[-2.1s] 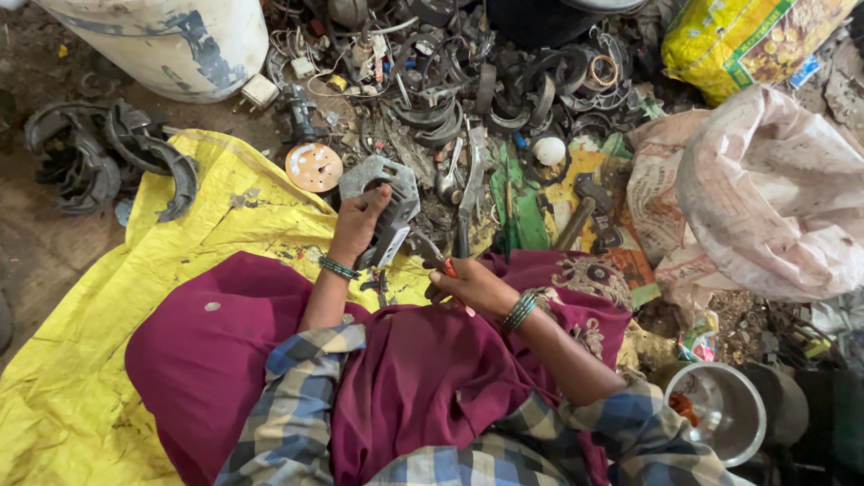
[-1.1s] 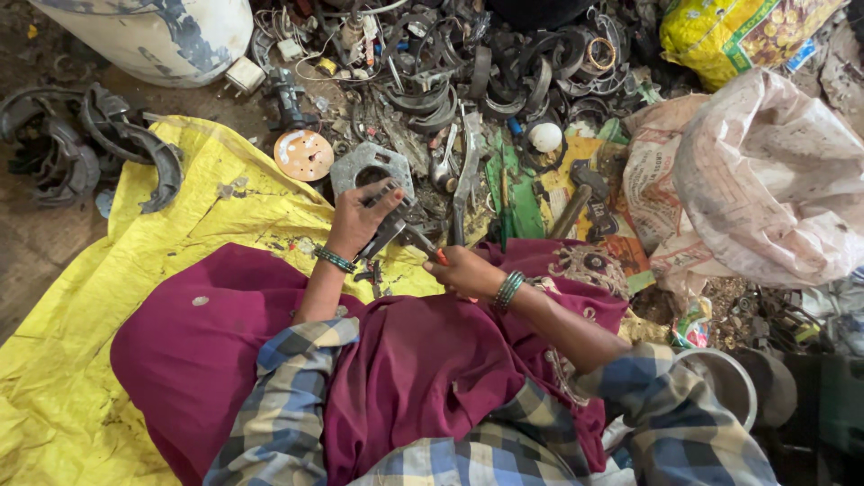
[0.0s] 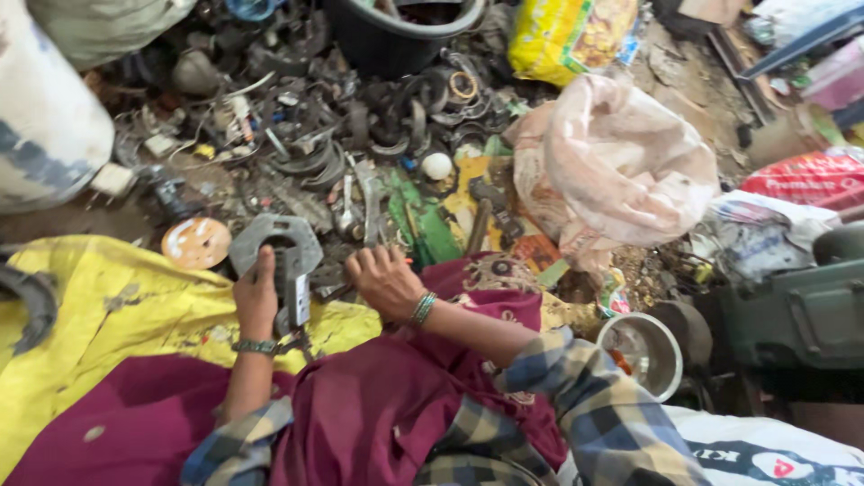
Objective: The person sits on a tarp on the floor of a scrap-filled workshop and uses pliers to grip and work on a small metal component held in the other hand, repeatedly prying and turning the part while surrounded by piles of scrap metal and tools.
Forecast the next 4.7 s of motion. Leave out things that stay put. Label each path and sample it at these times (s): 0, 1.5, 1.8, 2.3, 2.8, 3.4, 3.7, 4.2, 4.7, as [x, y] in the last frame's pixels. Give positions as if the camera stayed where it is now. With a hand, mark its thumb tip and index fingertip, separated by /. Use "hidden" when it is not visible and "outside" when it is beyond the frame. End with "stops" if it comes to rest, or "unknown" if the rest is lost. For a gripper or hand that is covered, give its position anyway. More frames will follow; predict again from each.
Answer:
grey finned metal component with white plate: [289, 290] [292, 240] [297, 245] [283, 246] [255, 258] [265, 254] [275, 256] [272, 255] [279, 260]
orange-handled pliers: [346, 288] [347, 265] [351, 272] [340, 272] [317, 265] [331, 280] [337, 277] [337, 282] [343, 288]
left hand: [269, 244]/[277, 271] [280, 208]/[291, 213] [295, 215]/[298, 214] [278, 215]/[281, 214] [223, 220]/[246, 255] [232, 219]/[254, 245] [252, 222]/[269, 239] [263, 225]/[280, 221] [273, 234]/[286, 229]
right hand: [363, 278]/[358, 259] [341, 277]/[343, 291] [346, 285]/[360, 295] [334, 286]/[353, 294] [332, 253]/[326, 238] [323, 296]/[331, 308] [328, 293]/[336, 307] [329, 292]/[328, 304] [333, 301]/[355, 311]

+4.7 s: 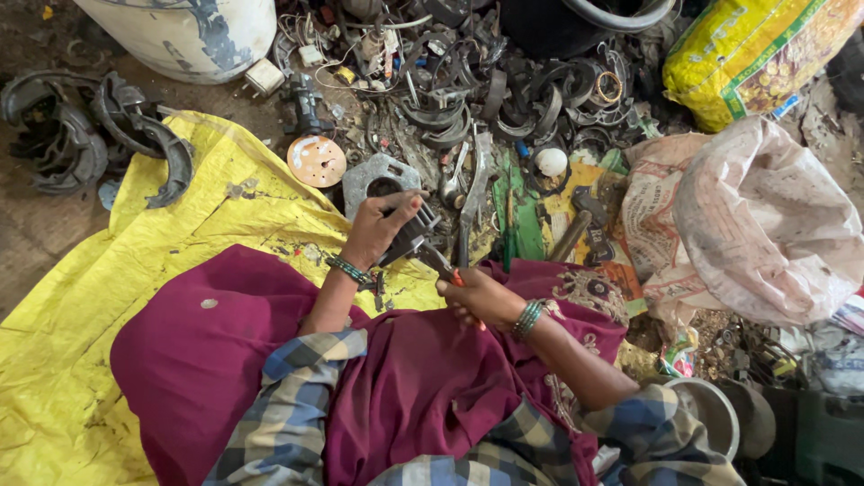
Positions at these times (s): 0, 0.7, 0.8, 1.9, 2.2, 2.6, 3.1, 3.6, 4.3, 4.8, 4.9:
orange-handled pliers: [452, 275] [453, 254] [454, 264] [452, 283] [452, 279] [440, 262] [439, 250] [456, 256] [454, 270] stops
left hand: [415, 204]/[421, 200] [391, 182]/[386, 214] [392, 183]/[387, 214] [415, 207]/[420, 202] [413, 206]/[416, 199] [401, 191]/[399, 205] [385, 185]/[388, 212] [378, 186]/[381, 227] [398, 191]/[389, 223] [411, 201]/[413, 204] [413, 202]/[414, 203]
right hand: [440, 286]/[456, 302] [446, 267]/[457, 264] [445, 276]/[453, 282] [439, 291]/[453, 317] [438, 289]/[454, 310] [434, 277]/[450, 288] [444, 258]/[453, 252] [459, 247]/[464, 211] [444, 282]/[450, 293] stops

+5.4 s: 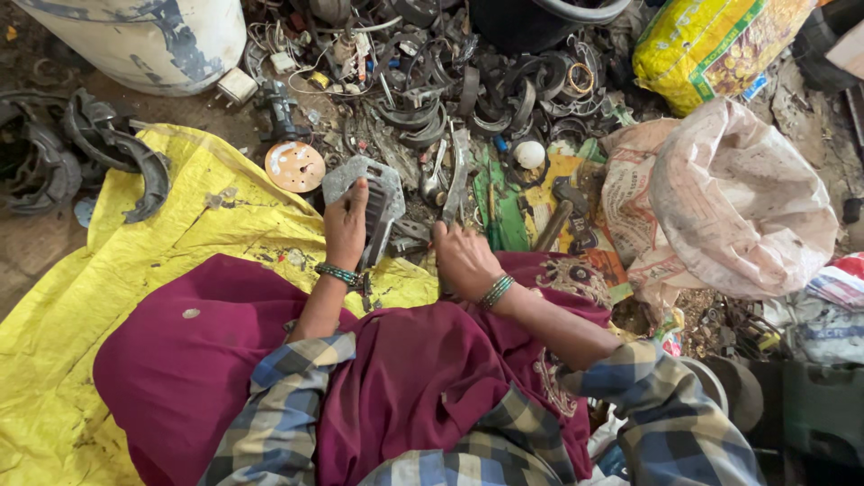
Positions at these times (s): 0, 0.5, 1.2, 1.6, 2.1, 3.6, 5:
orange-handled pliers: [432, 243] [439, 251] [442, 264] [436, 267] [439, 245] [434, 247] hidden
left hand: [362, 181]/[362, 218] [358, 176]/[371, 211] [380, 195]/[390, 207] [384, 197]/[388, 205] [365, 187]/[369, 224] [380, 189]/[381, 195] [348, 155]/[406, 165]
right hand: [446, 251]/[447, 237] [429, 263]/[444, 271] [430, 277]/[443, 293] [423, 279]/[441, 292] [446, 238]/[448, 225] [436, 255]/[446, 250] [415, 263]/[414, 254]

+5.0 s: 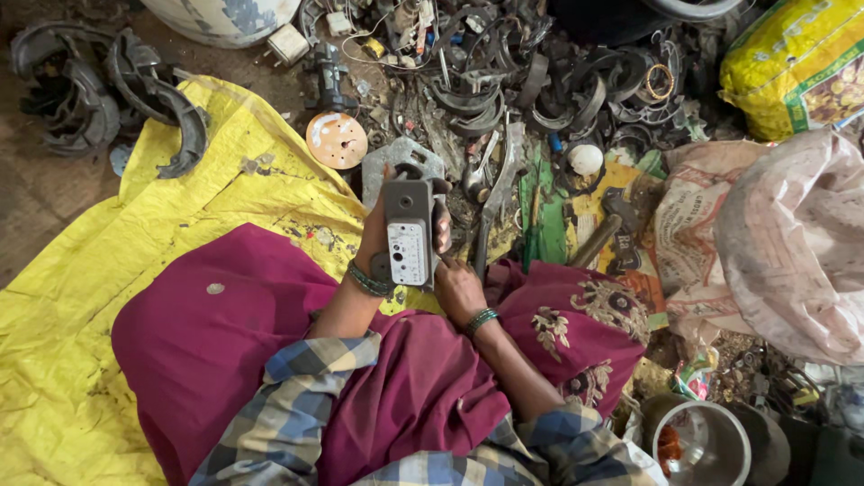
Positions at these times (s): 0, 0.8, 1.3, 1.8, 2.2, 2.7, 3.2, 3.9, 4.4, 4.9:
grey finned metal component with white plate: [408, 234] [421, 224] [422, 226] [427, 229] [425, 231] [415, 216] [420, 211] [419, 201] [416, 195] [404, 204]
orange-handled pliers: hidden [439, 281] [439, 281] [439, 281] [439, 281] [439, 281] [439, 281] [436, 265] [436, 271] [424, 290]
small dark metal spanner: hidden [482, 267] [475, 259] [464, 251] [473, 230] [456, 243] [447, 236] stops
left hand: [385, 169]/[448, 190] [379, 174]/[427, 175] [392, 185]/[429, 175] [400, 185]/[433, 188] [393, 178]/[428, 201] [380, 165]/[417, 175] [386, 158]/[438, 171] [382, 155]/[415, 162] [374, 155]/[401, 156] [363, 151]/[400, 159]
right hand: [438, 280]/[438, 270] [463, 253]/[471, 243] [449, 235]/[457, 229] [455, 232]/[462, 227] [468, 227]/[470, 218] [468, 250]/[470, 241] [451, 252]/[455, 243] [434, 279]/[443, 258] [433, 275]/[442, 268] [420, 291]/[429, 284]

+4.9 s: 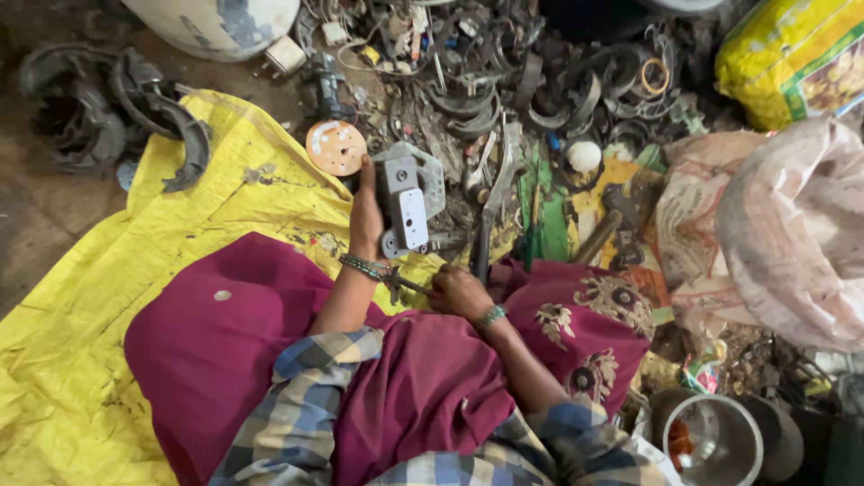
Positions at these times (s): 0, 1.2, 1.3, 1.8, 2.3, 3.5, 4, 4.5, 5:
grey finned metal component with white plate: [405, 208] [411, 253] [410, 255] [412, 265] [415, 264] [417, 268] [426, 246] [453, 269] [460, 295]
orange-handled pliers: [428, 292] [450, 315] [449, 315] [450, 322] [452, 325] [463, 335] [502, 280] [516, 279] [524, 312]
left hand: [363, 159]/[399, 165] [424, 211]/[431, 228] [426, 216]/[435, 220] [435, 232]/[434, 228] [439, 238]/[435, 228] [444, 246]/[441, 233] [424, 192]/[431, 216] [476, 240]/[465, 238] [476, 268]/[464, 264]
right hand: [424, 292]/[432, 286] [462, 327]/[459, 322] [462, 326]/[457, 321] [459, 326]/[458, 325] [461, 327]/[457, 325] [449, 332]/[448, 348] [476, 265]/[475, 265] [482, 267]/[474, 275] [489, 301]/[485, 305]

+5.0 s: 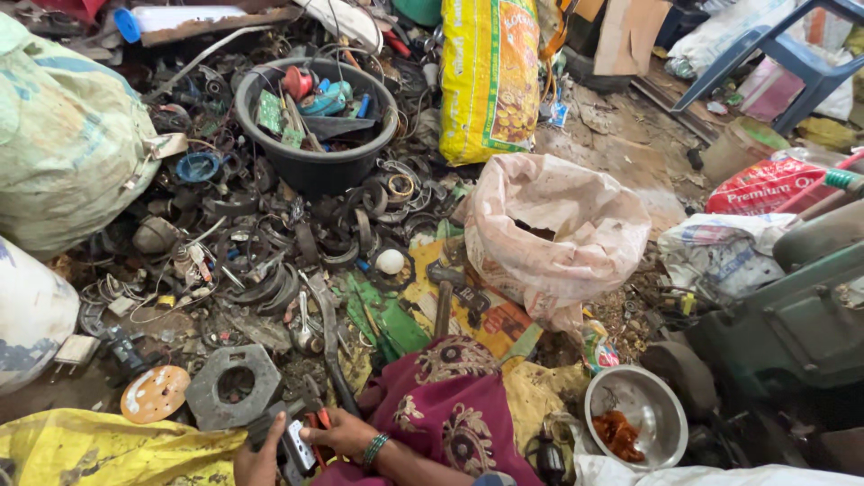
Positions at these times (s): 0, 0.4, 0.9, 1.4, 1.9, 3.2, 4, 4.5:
grey finned metal component with white plate: [288, 443] [281, 422] [259, 403] [262, 408] [253, 409] [234, 414] [228, 419] [223, 420]
orange-handled pliers: [317, 421] [319, 403] [309, 387] [311, 400] [304, 401] [291, 403] [284, 413] [284, 403]
left hand: [283, 408]/[281, 411] [288, 400]/[257, 393] [251, 374]/[246, 368] [260, 384]/[241, 369] [253, 383]/[241, 375] [231, 392]/[220, 384] [218, 396]/[211, 394] [192, 397]/[204, 392]
right hand: [297, 432]/[303, 437] [298, 412]/[308, 412] [291, 391]/[296, 396] [291, 405]/[297, 416] [288, 409]/[291, 417] [280, 410]/[296, 421] [275, 413]/[277, 421] [280, 406]/[274, 407]

